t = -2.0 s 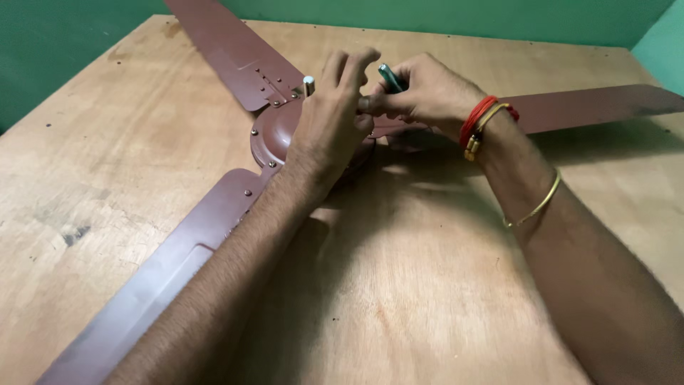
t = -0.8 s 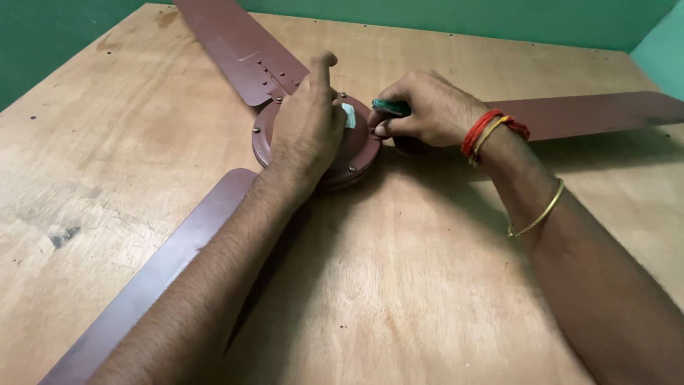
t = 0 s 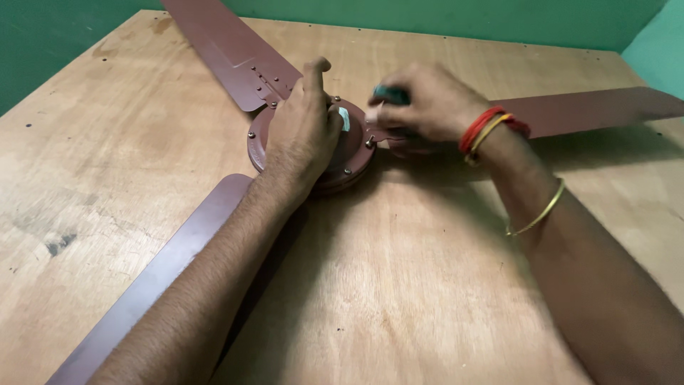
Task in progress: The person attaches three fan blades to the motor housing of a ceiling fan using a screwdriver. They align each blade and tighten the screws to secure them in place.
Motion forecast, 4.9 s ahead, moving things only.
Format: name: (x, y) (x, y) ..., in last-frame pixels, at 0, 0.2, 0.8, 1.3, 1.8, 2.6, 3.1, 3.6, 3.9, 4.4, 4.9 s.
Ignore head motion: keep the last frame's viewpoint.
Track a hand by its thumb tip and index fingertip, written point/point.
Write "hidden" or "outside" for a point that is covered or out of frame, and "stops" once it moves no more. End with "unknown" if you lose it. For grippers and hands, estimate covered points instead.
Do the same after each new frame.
green-handled screwdriver: (391, 96) (408, 83) (450, 130) (450, 127) (452, 138) (403, 120) (390, 129) (386, 133) (385, 130) (390, 142) (400, 139)
left hand: (331, 111)/(321, 64) (335, 111)/(326, 64) (345, 119)/(335, 69) (346, 121)/(334, 67) (346, 119)/(335, 67) (348, 121)/(337, 68) (347, 119)/(337, 69) (348, 119)/(338, 69) (345, 118)/(333, 66) (347, 119)/(335, 68) (346, 122)/(338, 71)
right hand: (371, 113)/(378, 107) (386, 109)/(396, 101) (467, 134)/(435, 110) (460, 130)/(435, 108) (468, 145)/(439, 114) (394, 135)/(387, 132) (389, 140)/(385, 131) (382, 140)/(380, 134) (387, 136)/(379, 131) (381, 142)/(373, 130) (387, 140)/(374, 132)

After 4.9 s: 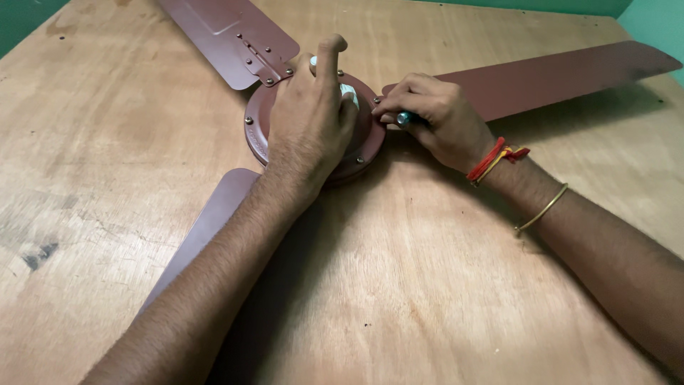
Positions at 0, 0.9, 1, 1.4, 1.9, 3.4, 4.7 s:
maroon three-blade ceiling fan: (314, 126) (321, 124) (320, 120) (323, 118) (330, 124) (327, 128) (330, 130)
left hand: (345, 101)/(336, 44) (380, 62)/(382, 55) (396, 63)/(386, 51) (389, 92)/(402, 76) (388, 91)/(385, 79) (392, 97)/(391, 105) (393, 97)/(377, 105)
right hand: (391, 120)/(377, 112) (413, 113)/(390, 102) (402, 112)/(387, 103) (417, 113)/(388, 101) (397, 110)/(391, 100) (392, 112)/(382, 102) (387, 112)/(392, 106)

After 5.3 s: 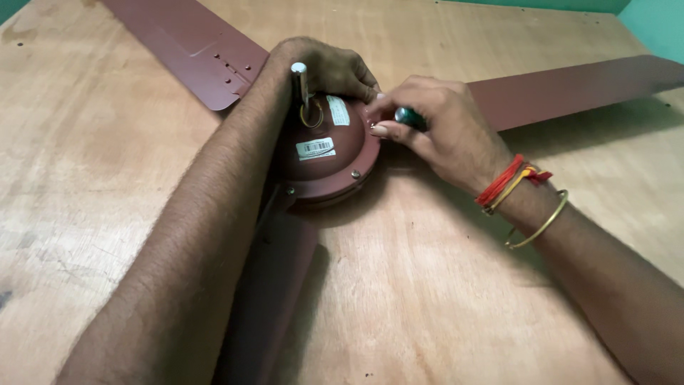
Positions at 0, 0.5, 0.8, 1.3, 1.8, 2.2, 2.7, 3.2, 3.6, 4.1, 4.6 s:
green-handled screwdriver: (410, 119) (405, 120) (403, 123) (394, 125) (407, 42) (387, 71) (381, 77) (382, 75) (384, 77) (391, 79) (399, 83)
left hand: (374, 103)/(374, 108) (381, 105)/(370, 109) (382, 102)/(371, 111) (379, 105)/(372, 110) (379, 106)/(369, 106) (375, 108)/(371, 109) (372, 105)/(349, 102) (372, 108)/(363, 112) (371, 102)/(359, 99) (374, 106)/(354, 95) (374, 106)/(366, 107)
right hand: (375, 133)/(370, 114) (373, 136)/(384, 121) (373, 132)/(382, 120) (365, 128)/(390, 121) (392, 14)/(403, 38) (378, 55)/(375, 39) (370, 68)/(383, 16) (365, 41)/(378, 28) (361, 54)/(398, 49) (363, 55)/(406, 46) (381, 71)/(385, 72)

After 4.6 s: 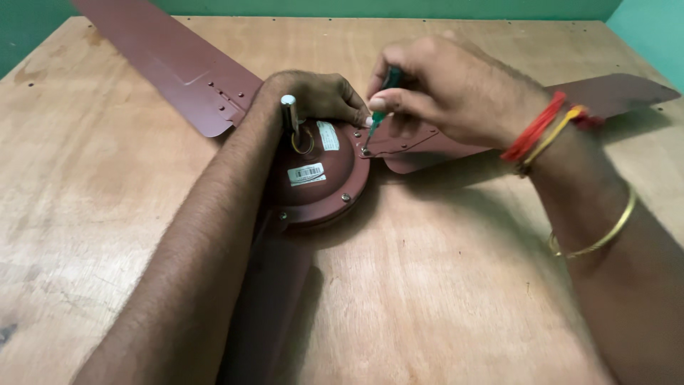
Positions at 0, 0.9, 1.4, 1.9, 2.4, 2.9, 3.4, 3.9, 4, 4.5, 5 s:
green-handled screwdriver: (382, 108) (374, 94) (377, 107) (381, 113) (385, 108) (375, 109) (369, 105) (367, 110) (368, 106) (363, 97) (374, 100)
left hand: (366, 128)/(359, 129) (359, 120)/(354, 118) (367, 129)/(359, 130) (370, 130)/(353, 131) (366, 128)/(357, 125) (366, 131)/(355, 132) (364, 126)/(352, 129) (356, 122)/(346, 120) (357, 126)/(345, 125) stops
right hand: (363, 98)/(369, 98) (353, 101)/(378, 90) (365, 95)/(379, 90) (379, 106)/(365, 103) (365, 82)/(380, 63) (362, 82)/(394, 86) (357, 93)/(369, 96) (374, 108)/(349, 107) (363, 103)/(348, 106) (348, 105)/(351, 95) (369, 110)/(375, 109)

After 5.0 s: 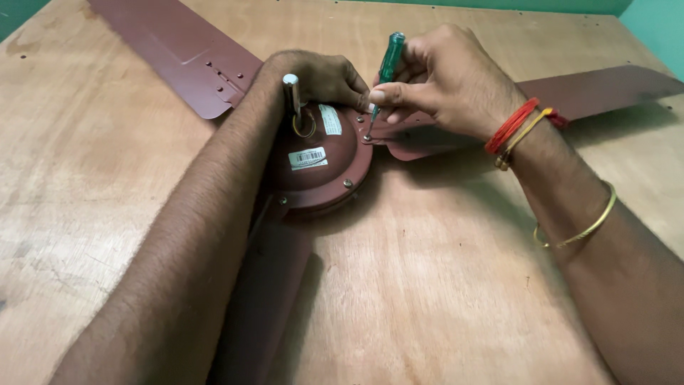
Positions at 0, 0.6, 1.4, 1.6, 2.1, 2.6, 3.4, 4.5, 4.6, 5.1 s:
left hand: (366, 112)/(354, 111) (359, 103)/(353, 107) (361, 109)/(359, 105) (357, 100)/(355, 105) (367, 117)/(353, 110) (363, 114)/(354, 114) (364, 112)/(352, 111) (368, 114)/(350, 109) (368, 112)/(346, 107) (355, 106)/(350, 109)
right hand: (377, 93)/(383, 93) (358, 82)/(369, 50) (352, 88)/(378, 90) (349, 82)/(377, 65) (367, 76)/(357, 55) (367, 73)/(397, 72) (362, 87)/(369, 77) (366, 80)/(372, 46) (364, 86)/(365, 70) (345, 92)/(370, 60)

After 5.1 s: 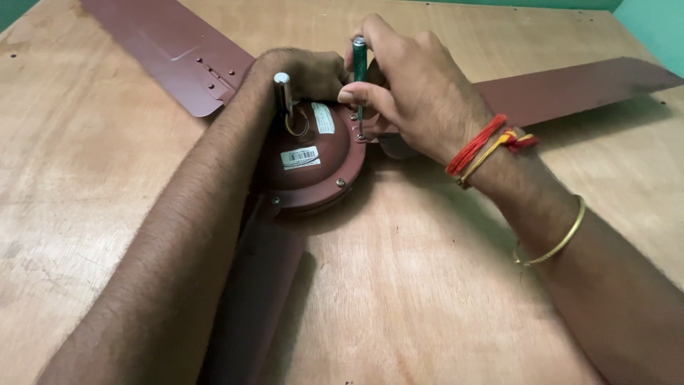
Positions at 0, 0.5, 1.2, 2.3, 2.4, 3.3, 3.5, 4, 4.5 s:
left hand: (347, 104)/(342, 106) (354, 107)/(344, 103) (361, 109)/(343, 101) (360, 108)/(336, 101) (360, 109)/(337, 99) (360, 109)/(342, 100) (362, 107)/(336, 100) (358, 108)/(338, 101) (356, 107)/(339, 98)
right hand: (335, 89)/(360, 56) (340, 85)/(384, 58) (355, 96)/(355, 75) (347, 91)/(351, 75) (349, 91)/(351, 75) (350, 91)/(354, 72) (351, 90)/(355, 72) (346, 91)/(356, 73) (345, 91)/(358, 74)

